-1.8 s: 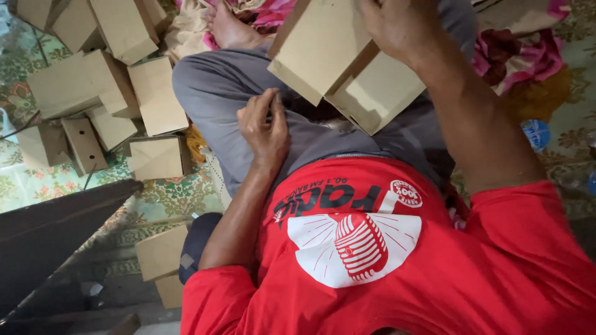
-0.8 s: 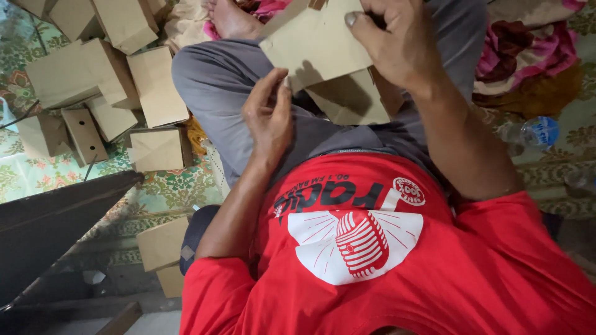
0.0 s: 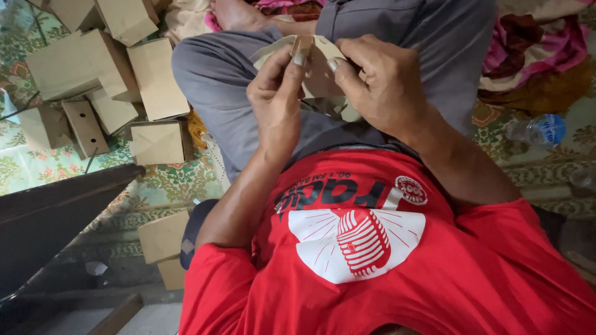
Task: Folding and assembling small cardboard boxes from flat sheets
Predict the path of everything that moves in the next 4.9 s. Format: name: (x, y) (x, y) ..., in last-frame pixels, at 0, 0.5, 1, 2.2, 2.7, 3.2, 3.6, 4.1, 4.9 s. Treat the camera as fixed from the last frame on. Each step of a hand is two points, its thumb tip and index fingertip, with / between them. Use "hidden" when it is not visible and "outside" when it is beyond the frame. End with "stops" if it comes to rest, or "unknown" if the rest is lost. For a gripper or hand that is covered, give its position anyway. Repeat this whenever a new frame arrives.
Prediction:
brown cardboard clamshell box: (319, 76) (319, 81) (323, 86) (307, 82) (305, 83) (309, 82) (314, 78) (325, 76) (327, 81)
left hand: (301, 56)/(308, 58) (299, 66)/(308, 60) (315, 80)/(320, 74) (296, 91)/(305, 94) (303, 88)/(311, 83) (313, 80)/(301, 105) (317, 73)/(307, 98) (325, 63)/(320, 88) (326, 64)/(329, 79)
right hand: (344, 59)/(350, 71) (337, 55)/(335, 51) (338, 66)/(336, 63) (310, 95)/(306, 88) (310, 93)/(310, 78) (313, 73)/(317, 68) (315, 66)/(321, 59) (329, 49)/(329, 52) (334, 61)/(327, 47)

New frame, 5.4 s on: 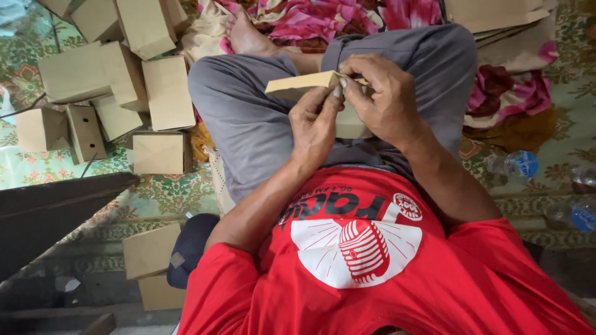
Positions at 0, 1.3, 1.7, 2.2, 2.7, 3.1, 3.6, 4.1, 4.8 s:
left hand: (338, 91)/(342, 106) (329, 98)/(328, 103) (324, 97)/(323, 104) (328, 97)/(324, 100) (331, 99)/(328, 101) (334, 101)/(331, 104) (332, 100)/(331, 103) (330, 103)/(329, 104) (321, 104)/(318, 104)
right hand: (350, 80)/(344, 73) (344, 84)/(344, 84) (345, 83)/(346, 82) (345, 89)/(343, 86) stops

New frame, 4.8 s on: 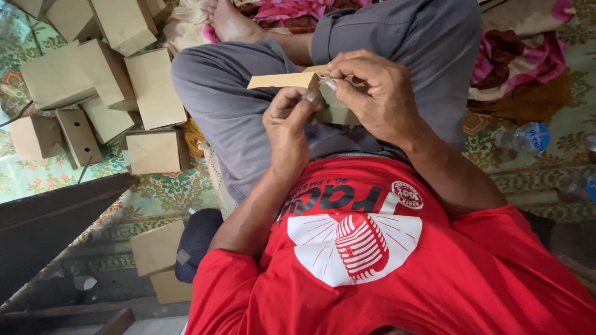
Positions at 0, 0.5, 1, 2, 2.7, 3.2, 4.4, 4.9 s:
brown cardboard clamshell box: (328, 95) (328, 95) (328, 94) (342, 90) stops
left hand: (310, 96)/(307, 95) (307, 96)/(306, 97) (310, 89)/(310, 95) (330, 81)/(330, 86) (332, 85)/(331, 92) (332, 88)/(333, 91) (327, 85)/(324, 88) (335, 90)/(332, 94)
right hand: (335, 81)/(334, 80) (338, 80)/(335, 80) (340, 78)/(341, 81) (350, 66)/(351, 67) (347, 69)/(348, 70) stops

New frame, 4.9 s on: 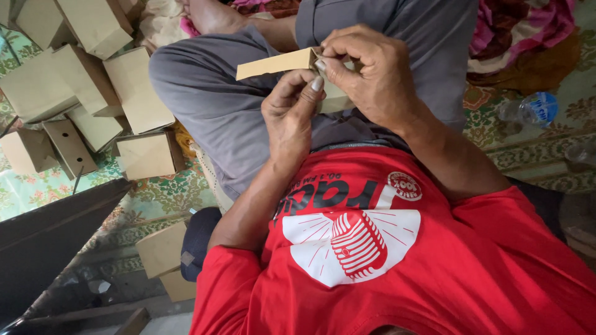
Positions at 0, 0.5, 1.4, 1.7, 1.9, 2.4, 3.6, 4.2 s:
brown cardboard clamshell box: (326, 81) (322, 82) (327, 80) (326, 80) (327, 79) (326, 80) (322, 74) (325, 67)
right hand: (325, 58)/(328, 61) (324, 60)/(326, 61) (326, 64)/(333, 66) (325, 63)/(332, 63) (326, 64)/(332, 63) (335, 66)/(329, 61) (327, 65)/(324, 56) (332, 62)/(324, 20)

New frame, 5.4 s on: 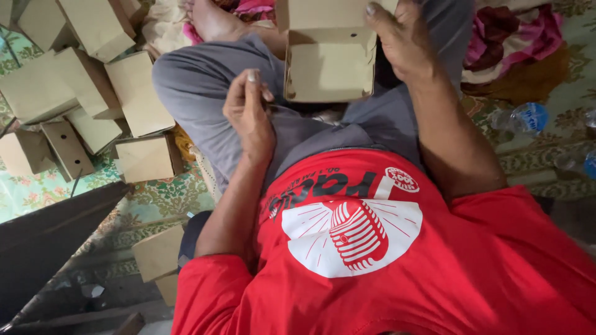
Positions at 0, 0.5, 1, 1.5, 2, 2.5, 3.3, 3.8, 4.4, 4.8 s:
brown cardboard clamshell box: (331, 45) (314, 42) (301, 14) (288, 24) (299, 23) (308, 30) (308, 37) (311, 33) stops
left hand: (250, 76)/(258, 72) (270, 35)/(266, 50) (256, 7)/(258, 18) (248, 13)/(249, 11) outside outside outside outside outside outside
right hand: (365, 8)/(358, 3) (347, 26)/(378, 38) outside outside outside (340, 3)/outside outside (335, 4)/outside (341, 7)/outside outside

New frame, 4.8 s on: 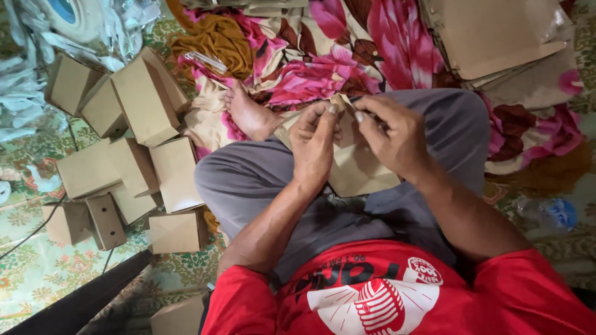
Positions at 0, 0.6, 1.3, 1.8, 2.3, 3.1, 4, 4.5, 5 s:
left hand: (333, 107)/(337, 109) (323, 104)/(328, 106) (325, 107)/(329, 105) (336, 114)/(338, 110) (337, 113)/(340, 112) (336, 112)/(340, 113) (332, 111)/(343, 116) (324, 109)/(332, 114) (328, 117)/(333, 126)
right hand: (361, 113)/(355, 103) (338, 99)/(335, 94) (346, 101)/(344, 94) (345, 102)/(346, 94) (347, 104)/(347, 98) (344, 104)/(344, 102) (350, 101)/(346, 99) (347, 102)/(345, 101) (355, 109)/(354, 103)

